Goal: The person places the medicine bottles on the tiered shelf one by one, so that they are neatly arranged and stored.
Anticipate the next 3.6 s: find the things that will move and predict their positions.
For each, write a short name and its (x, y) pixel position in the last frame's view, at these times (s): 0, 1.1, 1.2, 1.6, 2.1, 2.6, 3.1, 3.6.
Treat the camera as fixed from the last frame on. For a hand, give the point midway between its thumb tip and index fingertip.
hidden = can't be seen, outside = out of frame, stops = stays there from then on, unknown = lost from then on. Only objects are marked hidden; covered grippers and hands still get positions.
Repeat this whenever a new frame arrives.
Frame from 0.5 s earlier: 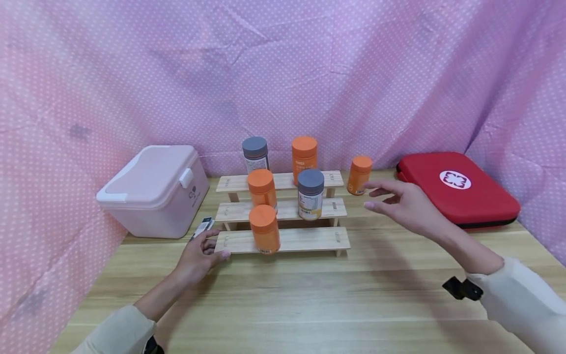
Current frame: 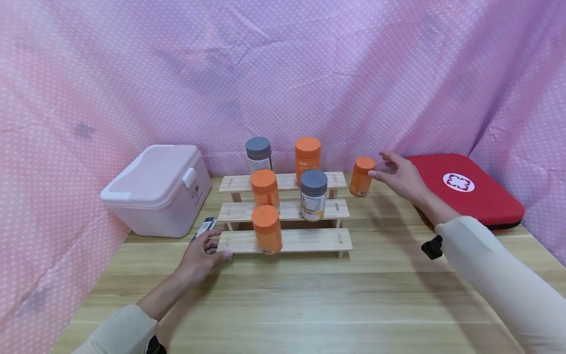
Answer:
orange medicine bottle: (362, 177) (363, 177) (365, 178) (380, 187) (388, 207) (364, 220) (321, 229) (319, 232)
right hand: (374, 162) (362, 165) (365, 166) (381, 173) (392, 196) (367, 207) (320, 217) (313, 222)

